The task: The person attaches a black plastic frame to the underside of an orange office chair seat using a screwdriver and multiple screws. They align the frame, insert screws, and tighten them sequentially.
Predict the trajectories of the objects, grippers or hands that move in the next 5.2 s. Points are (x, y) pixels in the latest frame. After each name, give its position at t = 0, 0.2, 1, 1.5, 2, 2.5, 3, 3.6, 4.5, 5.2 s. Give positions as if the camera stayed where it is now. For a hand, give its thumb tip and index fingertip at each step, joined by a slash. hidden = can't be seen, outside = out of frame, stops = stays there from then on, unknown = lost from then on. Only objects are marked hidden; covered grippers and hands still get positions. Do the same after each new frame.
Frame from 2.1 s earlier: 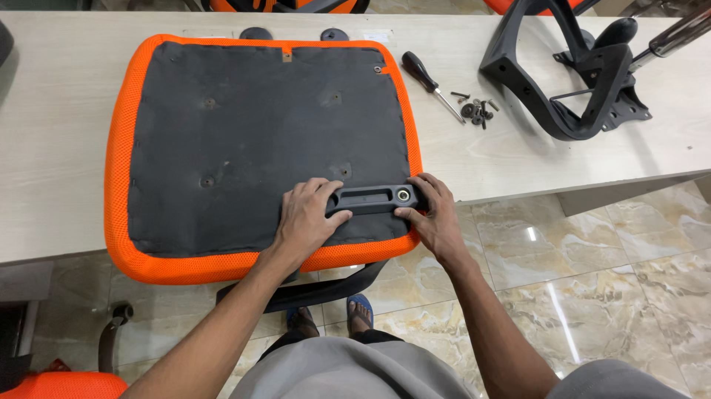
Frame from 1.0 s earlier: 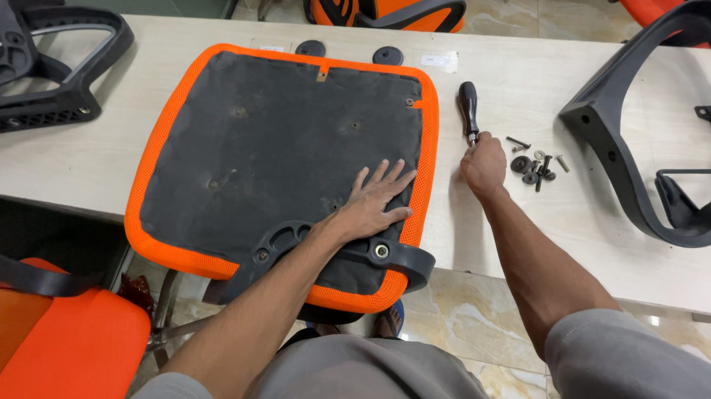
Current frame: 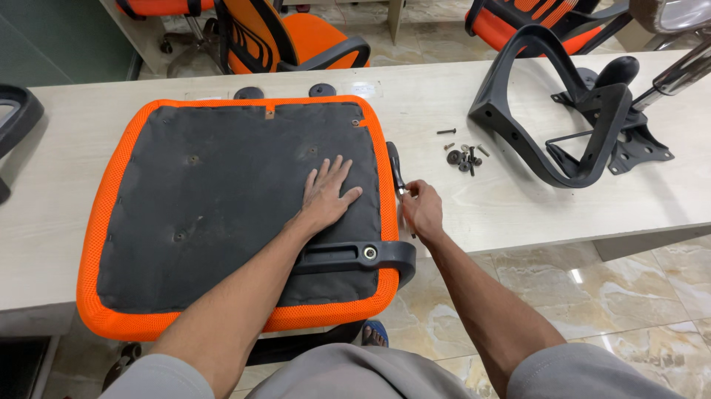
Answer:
black-handled screwdriver: (400, 186) (400, 179) (400, 179) (400, 179) (400, 179) (400, 179) (400, 179) (400, 179) (415, 127) (256, 237)
long black screw: (447, 132) (447, 132) (447, 132) (447, 132) (403, 121) (418, 129) stops
small metal washer: hidden hidden hidden hidden hidden (406, 164) (431, 184) (434, 179) (437, 171) (437, 171)
left hand: (360, 191)/(349, 161) (362, 189)/(349, 156) (361, 183)/(348, 153) (355, 171)/(346, 149) (353, 171)/(346, 148) (353, 170)/(346, 146) (351, 184)/(344, 158) (352, 185)/(345, 157) (250, 179)/(250, 171) (217, 268)/(226, 250)
right hand: (406, 193)/(409, 188) (385, 141)/(392, 138) (416, 143)/(416, 145) (430, 140)/(432, 136) (404, 130)/(408, 132) (395, 165)/(404, 161) (427, 202)/(435, 185) (423, 185)/(434, 164) (410, 141)/(405, 148) (249, 228)/(258, 220)

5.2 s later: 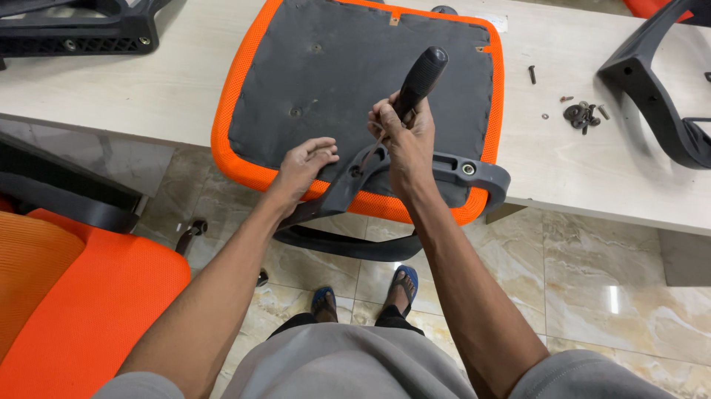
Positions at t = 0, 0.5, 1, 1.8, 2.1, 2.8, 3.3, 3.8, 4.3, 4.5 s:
black-handled screwdriver: (404, 102) (390, 111) (382, 108) (366, 102) (348, 121) (334, 134) (331, 138) (342, 127) (330, 116) (319, 117)
black plastic armrest frame: (382, 158) (382, 158) (373, 168) (365, 179) (378, 169) (374, 174) (367, 179) (388, 163) (360, 192) (362, 187)
left hand: (328, 152)/(334, 143) (327, 157)/(333, 149) (361, 168)/(365, 149) (365, 176)/(368, 173) stops
right hand: (385, 105)/(393, 100) (369, 115)/(378, 113) (358, 116)/(368, 109) (383, 62)/(370, 92) (346, 75)/(346, 106) (304, 90)/(331, 126) (289, 83)/(329, 129) (328, 92)/(345, 95) (303, 99)/(326, 86) (321, 115)/(308, 95)

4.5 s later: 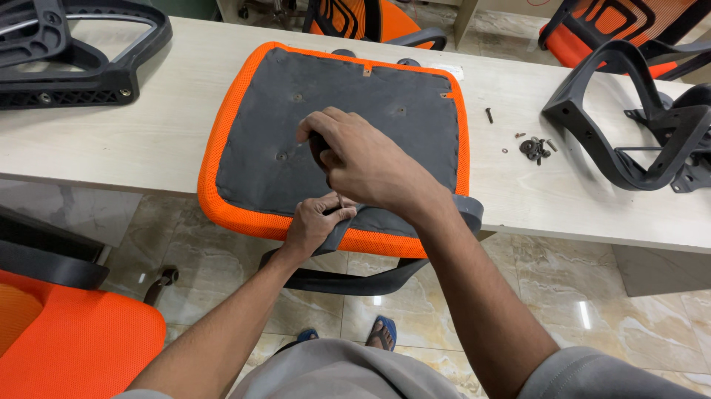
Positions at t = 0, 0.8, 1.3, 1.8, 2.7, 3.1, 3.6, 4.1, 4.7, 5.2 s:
black plastic armrest frame: (349, 219) (353, 214) (360, 202) (357, 208) (361, 204) (360, 206) (360, 202) (355, 212) stops
right hand: (323, 156)/(311, 139) (325, 155)/(310, 121) (333, 147)/(320, 115) (327, 154)/(307, 127) (331, 153)/(321, 119) (331, 160)/(315, 122) (329, 150)/(308, 122) (307, 139)/(308, 117) (311, 150)/(312, 130) (319, 156)/(315, 131)

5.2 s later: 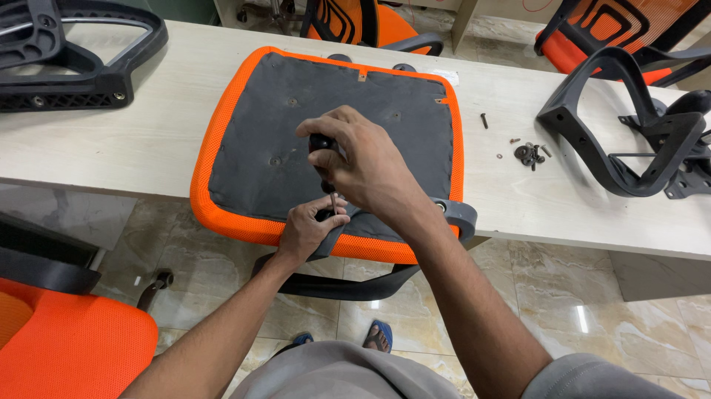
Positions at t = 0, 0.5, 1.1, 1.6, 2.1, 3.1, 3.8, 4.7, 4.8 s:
right hand: (313, 161)/(310, 136) (318, 159)/(301, 127) (307, 165)/(310, 135) (324, 149)/(311, 128) (316, 146)/(313, 108) (305, 152)/(309, 127) (310, 149)/(307, 116) (301, 153)/(307, 123) (309, 153)/(313, 125)

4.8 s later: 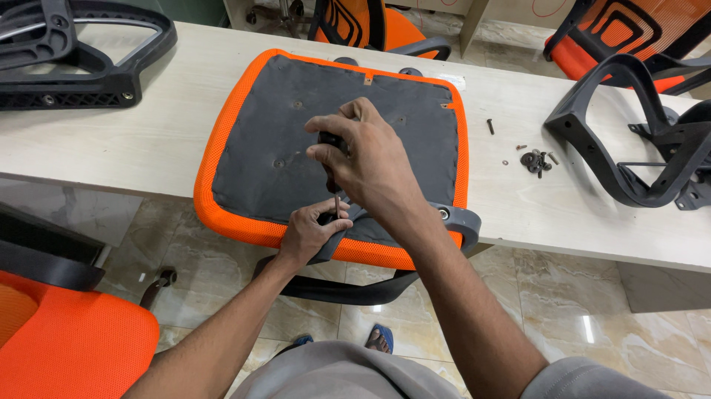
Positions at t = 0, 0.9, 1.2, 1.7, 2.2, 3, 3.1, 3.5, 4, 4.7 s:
right hand: (311, 157)/(316, 129) (323, 157)/(316, 128) (309, 157)/(313, 130) (319, 161)/(311, 130) (313, 160)/(298, 131) (314, 157)/(305, 130) (310, 152)/(305, 123) (316, 162)/(303, 122) (308, 157)/(305, 129) (315, 168)/(294, 131)

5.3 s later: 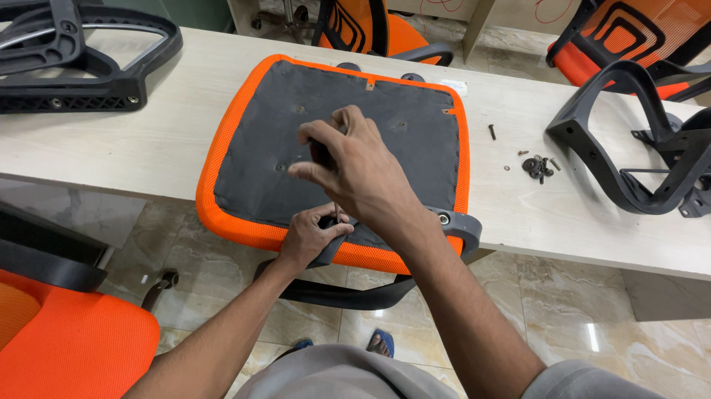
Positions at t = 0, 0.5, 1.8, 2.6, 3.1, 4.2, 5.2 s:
right hand: (300, 169)/(308, 139) (308, 153)/(323, 135) (316, 161)/(303, 137) (329, 165)/(311, 146) (321, 174)/(342, 141) (315, 164)/(319, 131) (319, 163)/(330, 127)

